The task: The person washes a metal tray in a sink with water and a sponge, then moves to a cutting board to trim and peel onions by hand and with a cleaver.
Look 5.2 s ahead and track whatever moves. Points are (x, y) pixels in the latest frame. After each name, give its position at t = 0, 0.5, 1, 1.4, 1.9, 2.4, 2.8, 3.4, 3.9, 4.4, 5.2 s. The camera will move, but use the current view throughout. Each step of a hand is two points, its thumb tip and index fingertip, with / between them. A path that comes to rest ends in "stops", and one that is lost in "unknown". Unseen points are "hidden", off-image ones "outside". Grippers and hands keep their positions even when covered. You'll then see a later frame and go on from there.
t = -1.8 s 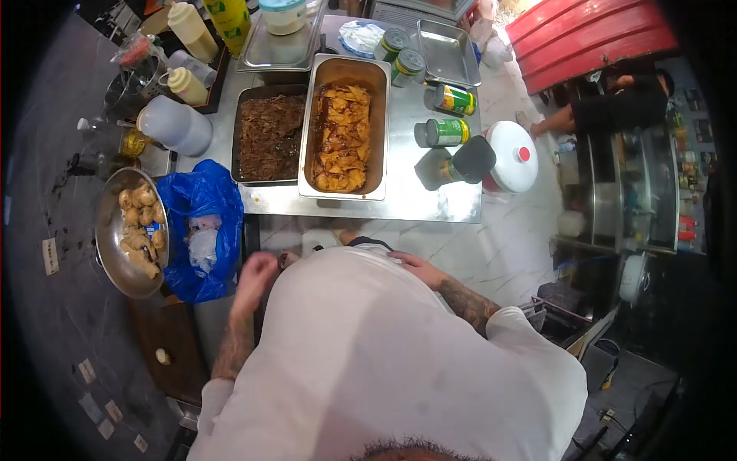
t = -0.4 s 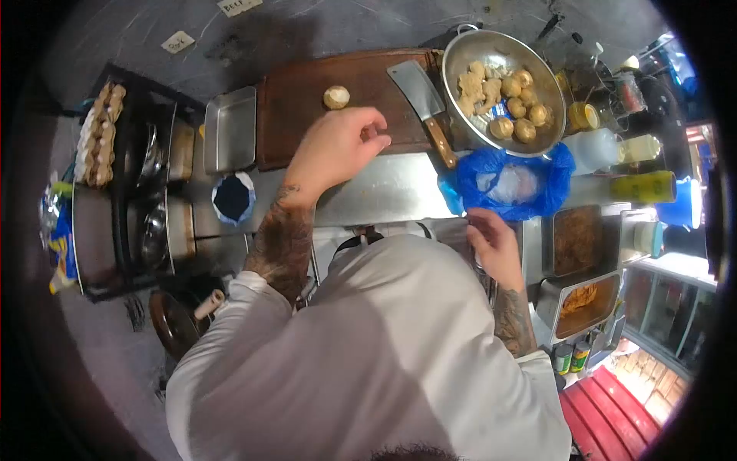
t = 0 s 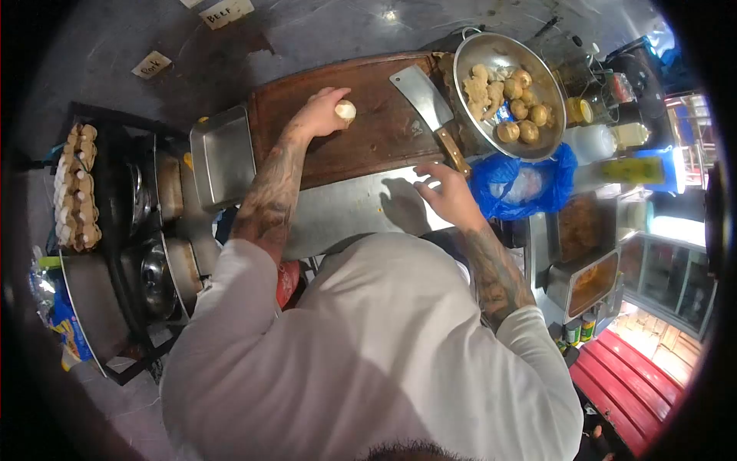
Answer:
small onion: (344, 112) (400, 115) (426, 124) (428, 135) (429, 141) (433, 151) (436, 149) (436, 154) (439, 147) (436, 152) (428, 154)
left hand: (344, 120)/(346, 91) (405, 137)/(390, 99) (409, 133)/(409, 117) (408, 139)/(408, 128) (412, 148)/(412, 133) (413, 157)/(415, 146) (414, 153)/(415, 142) (418, 161)/(418, 144) (416, 156)/(422, 140) (412, 158)/(413, 152) (407, 166)/(408, 160)
right hand: (422, 184)/(423, 170) (405, 123)/(401, 99) (424, 140)/(432, 110) (418, 153)/(438, 126) (416, 159)/(441, 129) (421, 175)/(443, 138) (438, 164)/(444, 135) (432, 182)/(445, 137) (430, 171)/(451, 132) (429, 175)/(444, 135) (425, 178)/(436, 137)

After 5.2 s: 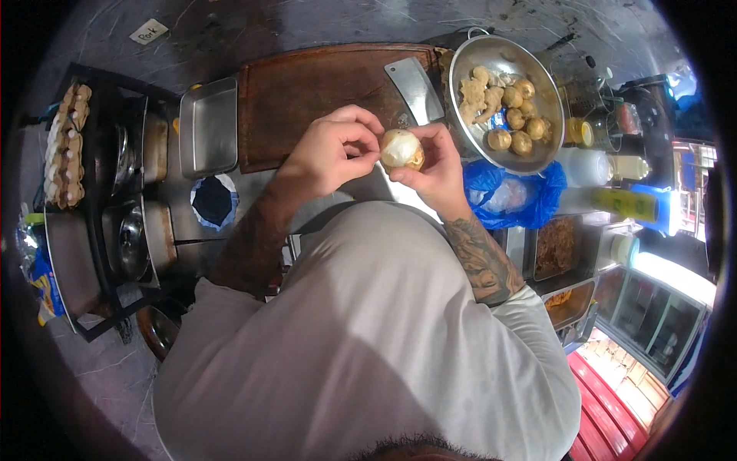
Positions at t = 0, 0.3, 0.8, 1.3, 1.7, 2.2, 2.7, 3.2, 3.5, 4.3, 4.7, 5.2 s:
small onion: (401, 151) (396, 151) (407, 138) (403, 131) (406, 143) (406, 142) (401, 149) (405, 146) (402, 138) (345, 127) (323, 124) (323, 124)
papery onion peel: hidden hidden (379, 133) (371, 131) (376, 135) (376, 136) (371, 136) (377, 132) (349, 117) (385, 141) (494, 159) (525, 196)
left hand: (375, 160)/(377, 155) (374, 155)/(369, 152) (377, 148)/(382, 129) (373, 147)/(374, 133) (357, 128)/(369, 117) (389, 155)/(380, 145) (379, 147)/(378, 146) (368, 128)/(363, 117) (337, 112)/(335, 101) (370, 135)/(379, 126) (494, 170)/(506, 158) (515, 204)/(514, 199)
right hand: (392, 176)/(411, 134) (393, 169)/(404, 132) (416, 151)/(415, 113) (409, 157)/(411, 112) (417, 142)/(401, 128) (424, 143)/(401, 120) (393, 169)/(400, 120) (413, 162)/(399, 122) (407, 141)/(394, 132) (404, 134)/(389, 116) (529, 205)/(529, 199) (538, 211)/(548, 199)

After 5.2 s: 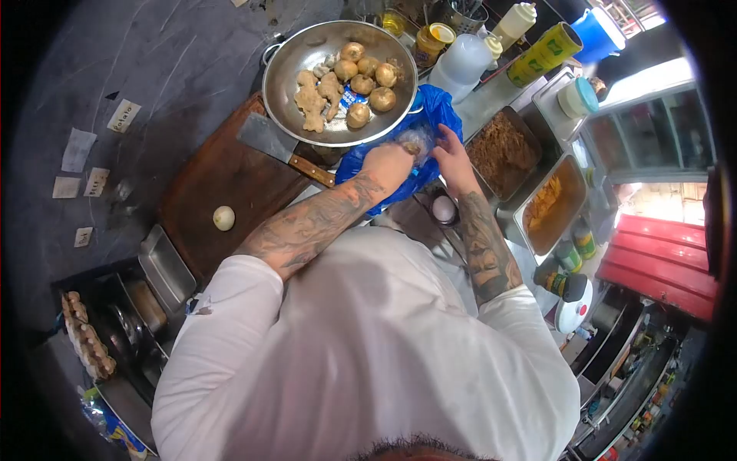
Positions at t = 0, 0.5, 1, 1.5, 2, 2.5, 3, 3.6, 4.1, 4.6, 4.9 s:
small onion: (382, 99) (379, 97) (343, 83) (258, 195) (258, 197) (259, 197) (260, 198) (259, 199) (256, 200) (253, 201) (252, 194)
cleaver with wooden handle: (278, 146) (278, 146) (278, 146) (273, 141) (266, 180) (259, 181) (247, 172) (255, 172) (254, 166) stops
left hand: (404, 161)/(403, 156) (393, 166)/(395, 157) (292, 196)/(275, 175) (268, 207)/(247, 185) (263, 204)/(249, 187) (265, 205)/(249, 188) (262, 207)/(250, 189) (262, 208)/(249, 189) (265, 205)/(253, 187) (260, 206)/(244, 195) (259, 200)/(244, 182)
right hand: (433, 147)/(441, 127) (381, 97)/(380, 93) (335, 115)/(333, 91) (300, 177)/(292, 160) (293, 206)/(293, 196) (287, 212)/(285, 201) (269, 200)/(273, 193) (278, 202)/(279, 193) (278, 199)/(281, 189) stops

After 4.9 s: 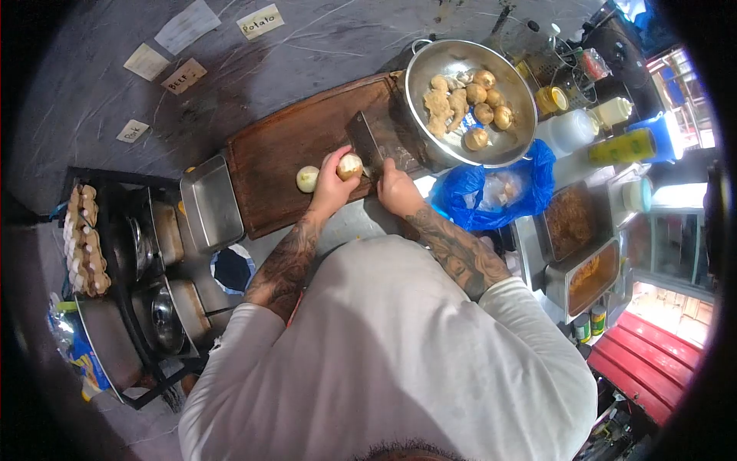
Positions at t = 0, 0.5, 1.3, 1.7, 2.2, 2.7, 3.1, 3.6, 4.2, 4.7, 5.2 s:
cleaver with wooden handle: (368, 144) (380, 139) (356, 140) (361, 143) (361, 132) (350, 136) (344, 133) (354, 137) stops
right hand: (384, 179)/(391, 170) (399, 185)/(405, 173) (383, 183)/(386, 174) (386, 188)/(390, 176) (387, 179)/(390, 166) (380, 189)/(385, 172) (374, 179)/(378, 166) (387, 185)/(389, 170) (376, 179)/(380, 170) (379, 187)/(382, 179) (373, 178)/(379, 169)

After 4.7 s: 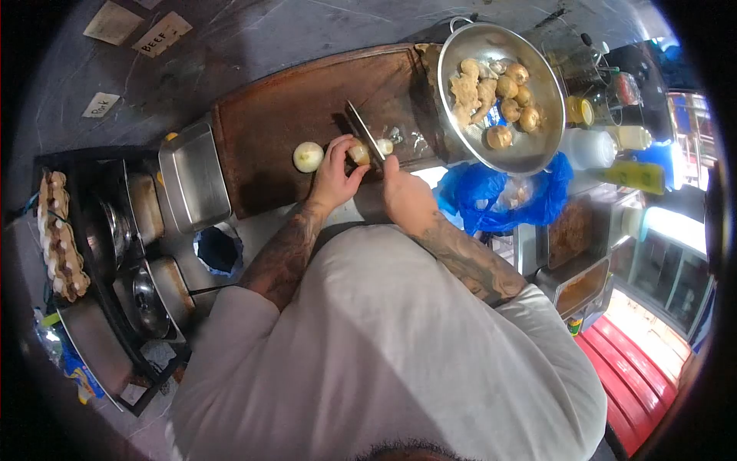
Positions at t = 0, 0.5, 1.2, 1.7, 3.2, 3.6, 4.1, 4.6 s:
small onion: (359, 153) (362, 153) (358, 144) (345, 114) (386, 175) (380, 179) stops
cleaver with wooden handle: (367, 134) (368, 126) (377, 126) (383, 128) (415, 169) stops
left hand: (366, 168)/(355, 143) (371, 167)/(362, 140) (368, 154)/(355, 126) (332, 119)/(350, 108) (361, 193)/(359, 159) (353, 188)/(355, 159) (354, 183)/(352, 171) (346, 184)/(353, 171)
right hand: (393, 181)/(396, 171) (385, 166)/(392, 157) (388, 165)/(395, 154) (386, 164)/(396, 155) (389, 208)/(409, 150) (375, 212)/(396, 162) (372, 211)/(391, 166) (375, 201)/(395, 158)

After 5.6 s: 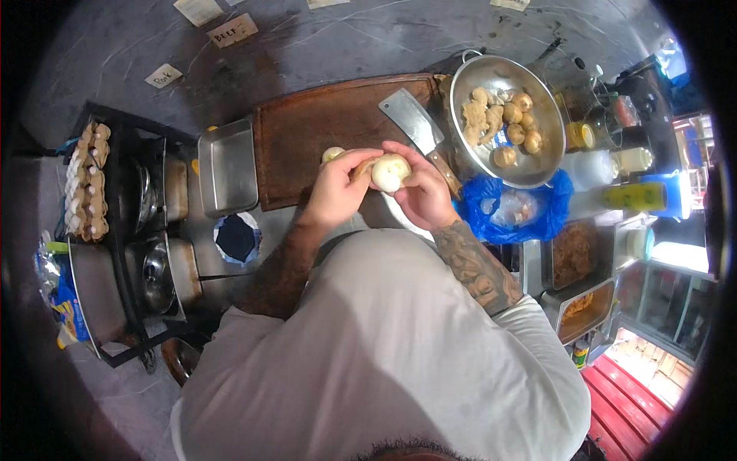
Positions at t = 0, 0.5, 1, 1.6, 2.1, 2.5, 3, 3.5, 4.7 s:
small onion: (390, 173) (388, 169) (382, 181) (415, 150) (421, 132) (371, 156) (391, 156) stops
brown unpeeled onion: (504, 158) (504, 158) (504, 158) (504, 158) (504, 158) (504, 158) (504, 158) (504, 158) (365, 155)
onion peel and trimmings: (363, 171) (362, 165) (362, 159) (302, 164) (395, 149) (341, 179) (462, 199) (531, 211) (526, 209)
left hand: (373, 168)/(380, 154) (363, 164)/(373, 149) (349, 158)/(355, 151) (305, 162)/(301, 146) (408, 168)/(412, 154) (343, 191)/(352, 163) (453, 224)/(481, 181) (405, 180)/(409, 151) (344, 162)/(337, 134)
right hand: (406, 180)/(389, 145) (392, 171)/(384, 147) (389, 189)/(377, 166) (420, 152)/(419, 139) (428, 136)/(431, 123) (375, 158)/(378, 146) (481, 176)/(460, 170) (542, 202)/(555, 199) (372, 168)/(371, 143)

